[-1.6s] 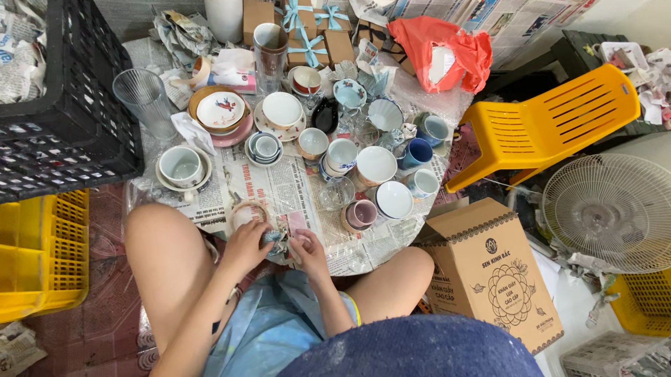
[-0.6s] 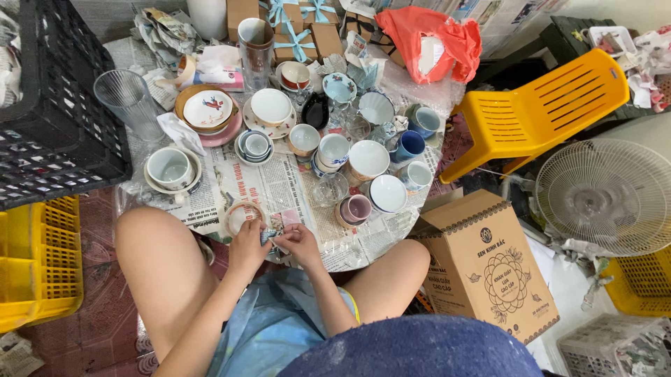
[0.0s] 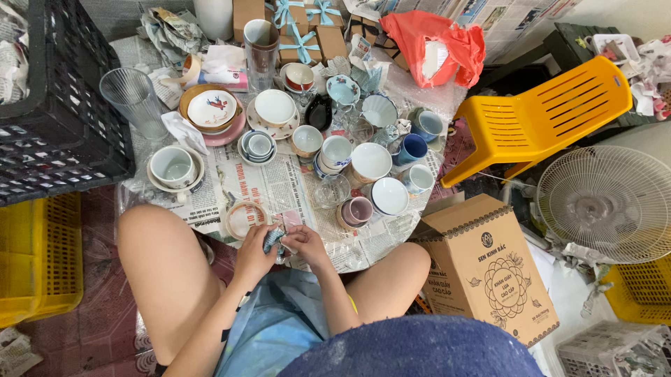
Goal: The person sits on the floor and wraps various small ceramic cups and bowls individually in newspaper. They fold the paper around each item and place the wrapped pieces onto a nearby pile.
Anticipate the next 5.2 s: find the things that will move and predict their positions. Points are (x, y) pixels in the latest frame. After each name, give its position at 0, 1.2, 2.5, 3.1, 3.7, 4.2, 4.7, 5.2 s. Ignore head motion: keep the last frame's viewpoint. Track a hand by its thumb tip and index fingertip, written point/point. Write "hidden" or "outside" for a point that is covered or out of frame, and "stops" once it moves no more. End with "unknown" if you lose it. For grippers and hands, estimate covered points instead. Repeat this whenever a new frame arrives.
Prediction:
small blue ceramic figurine: (274, 240) (272, 235) (277, 237) (282, 231) (295, 237) (291, 235) stops
roll of masking tape: (246, 219) (246, 219) (246, 219) (246, 219) (255, 213) (274, 238) (261, 231) (265, 249)
left hand: (275, 246)/(272, 223) (272, 242)/(272, 229) (275, 243)/(275, 229) (275, 240)/(271, 227) (261, 231)/(256, 221) (277, 262)/(273, 245) (270, 244)/(253, 219) (270, 246)/(272, 242)
right hand: (287, 240)/(290, 233) (274, 246)/(280, 215) (287, 244)/(292, 228) (303, 236)/(305, 221) (295, 234)/(299, 217) (292, 234)/(292, 227) (284, 241)/(291, 239) (286, 255)/(293, 264)

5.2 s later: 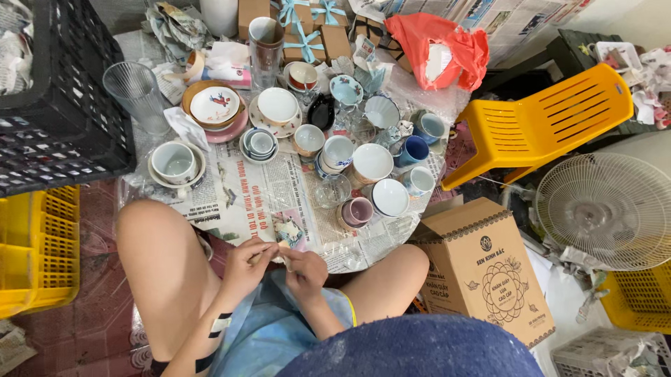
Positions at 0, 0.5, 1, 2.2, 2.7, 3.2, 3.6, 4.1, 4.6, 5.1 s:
small blue ceramic figurine: (288, 231) (288, 231) (289, 236) (291, 239) (294, 237) (295, 235) (295, 233) (283, 201) (274, 164) (295, 175)
roll of masking tape: (266, 252) (248, 239) (229, 236) stops
left hand: (272, 250)/(274, 247) (279, 234)/(272, 214) (293, 243)/(279, 221) (298, 251)/(289, 229) (299, 247)/(292, 225) (291, 245)/(288, 228) (293, 237)/(287, 227) (268, 218)/(268, 211) (273, 212)/(268, 203) (282, 223)/(276, 209)
right hand: (287, 259)/(293, 268) (315, 236)/(317, 232) (310, 237)/(311, 233) (308, 239)/(311, 231) (307, 242)/(309, 235) (303, 248)/(306, 230) (302, 246)/(304, 226) (283, 225)/(299, 202) (277, 196)/(292, 174) (294, 221)/(304, 191)

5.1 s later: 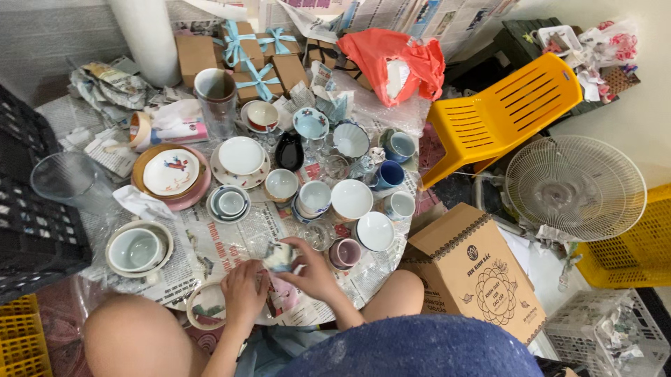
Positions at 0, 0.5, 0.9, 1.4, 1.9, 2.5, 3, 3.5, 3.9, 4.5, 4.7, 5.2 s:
small blue ceramic figurine: (280, 257) (392, 162) (373, 127) (374, 129) (371, 124) hidden hidden hidden hidden hidden hidden hidden
white tissue: (144, 205) (144, 205) (144, 205) (144, 205) (144, 205) (144, 205) (168, 224) (197, 246) (275, 281) (287, 268) (280, 265) (251, 306)
white printed mug: (135, 249) (135, 249) (135, 249) (135, 249) (135, 249) (135, 249) (135, 249) (135, 249) (135, 249) (110, 256) (223, 276) (255, 266)
left hand: (266, 275)/(256, 260) (293, 254)/(283, 246) (294, 257)/(283, 249) (295, 257)/(283, 248) (296, 255)/(284, 245) (200, 268)/(189, 262) (140, 199)/(128, 182) (210, 257)/(203, 240) (194, 271)/(161, 252) (113, 262)/(112, 239) (192, 266)/(217, 249) (249, 277)/(254, 267)
right hand: (281, 279)/(285, 242) (386, 175)/(403, 155) (378, 135)/(380, 119) (367, 139)/(372, 120) (369, 136)/(375, 116) (263, 276)/(261, 258) (220, 333)/(218, 322) (249, 274)/(241, 263) (282, 264)/(275, 262) (287, 275)/(281, 257) (283, 267)/(279, 254) (248, 318)/(258, 279)

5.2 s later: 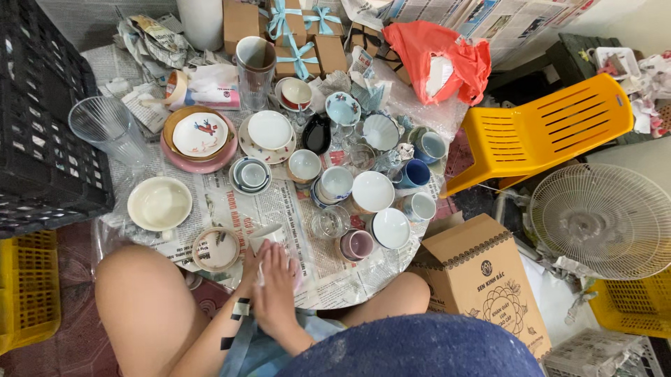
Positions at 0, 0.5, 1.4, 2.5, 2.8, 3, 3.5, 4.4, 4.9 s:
white tissue: (261, 272) hidden hidden hidden (323, 245) (318, 248) (312, 250) (302, 253) (298, 265)
white printed mug: (268, 239) (274, 257) (283, 257) (298, 265) (278, 250) (277, 245) (271, 248) (262, 238) (264, 233)
left hand: (261, 248)/(268, 240) (276, 251)/(268, 235) (297, 275)/(282, 239) (300, 281)/(293, 245) (297, 268)/(272, 232) (290, 261)/(268, 231) (267, 252)/(261, 237) (277, 253)/(258, 218) (272, 252)/(244, 205)
right hand: (255, 284)/(271, 249) (286, 232)/(277, 233) (288, 257)/(288, 252) (311, 255)/(307, 242) (324, 245)/(319, 230) (315, 244)/(313, 233) (302, 252)/(278, 244) (298, 249)/(290, 254) (296, 259)/(287, 252)

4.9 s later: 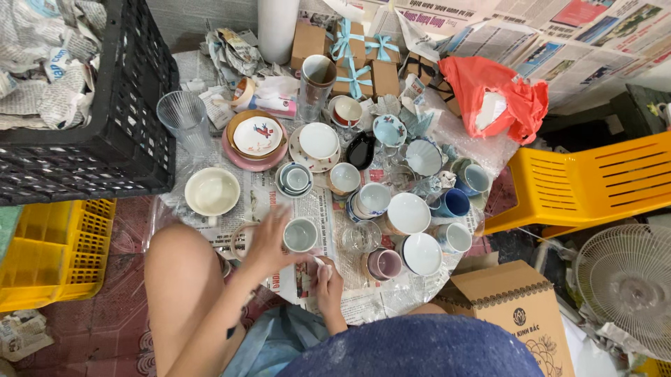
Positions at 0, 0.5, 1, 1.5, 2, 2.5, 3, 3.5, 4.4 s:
white tissue: (324, 270) (334, 253) (325, 262) (326, 263) (328, 265) (331, 266) (356, 263) (340, 250) hidden
cream two-handled bowl with blue pattern: (212, 192) (218, 185) (243, 211) (295, 255) (309, 280) (314, 281) (325, 283) (310, 271) (306, 272)
left hand: (304, 252)/(287, 203) (244, 202)/(198, 161) (230, 205)/(235, 194) (281, 261)/(297, 250) (294, 291)/(304, 244) (321, 305)/(313, 240) (301, 288)/(306, 249) (283, 264)/(297, 245) (305, 282)/(300, 238)
right hand: (324, 263)/(316, 256) (334, 266)/(343, 252) (328, 272)/(330, 258) (314, 285)/(316, 261) (335, 270)/(328, 246) (332, 283)/(336, 256) (344, 258)/(352, 248) (345, 263)/(351, 255) (318, 268)/(320, 257)

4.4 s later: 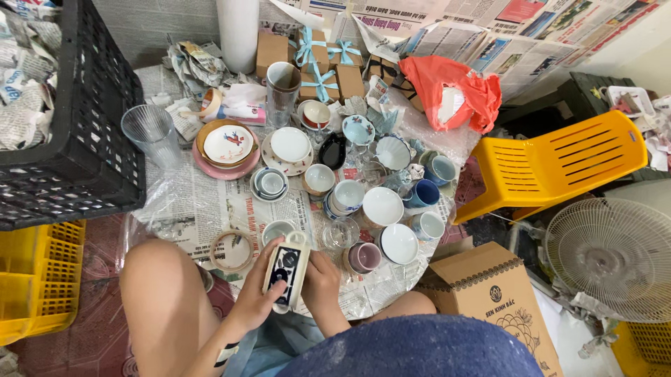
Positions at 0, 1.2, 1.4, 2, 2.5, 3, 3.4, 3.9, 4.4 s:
white tissue: hidden (311, 280) (292, 313) (320, 319) (272, 271) (242, 234) (246, 239) (277, 201) (282, 226)
white printed mug: (278, 232) (278, 232) (278, 232) (281, 234) (179, 186) (170, 189) (171, 190) (164, 195) (164, 195)
cream two-handled bowl with blue pattern: (286, 272) (221, 250) (270, 277) (314, 285) (257, 240) (227, 203) (225, 204) stops
small white cup: (272, 182) (272, 182) (272, 182) (272, 182) (272, 182) (272, 182) (272, 182) (274, 184) (265, 204)
left hand: (286, 282)/(278, 240) (195, 260)/(210, 246) (251, 277)/(256, 258) (293, 250)/(283, 213) (203, 195)/(165, 168) (195, 195)/(151, 175) (198, 198)/(146, 175) (217, 195)/(176, 173) (270, 220)/(260, 188)
right hand: (298, 268)/(299, 257) (310, 271)/(305, 270) (295, 277)/(294, 262) (323, 292)/(318, 289) (273, 248)/(274, 250) (241, 209)/(255, 209) (237, 212)/(258, 204) (271, 198)/(274, 194) (276, 212)/(278, 205)

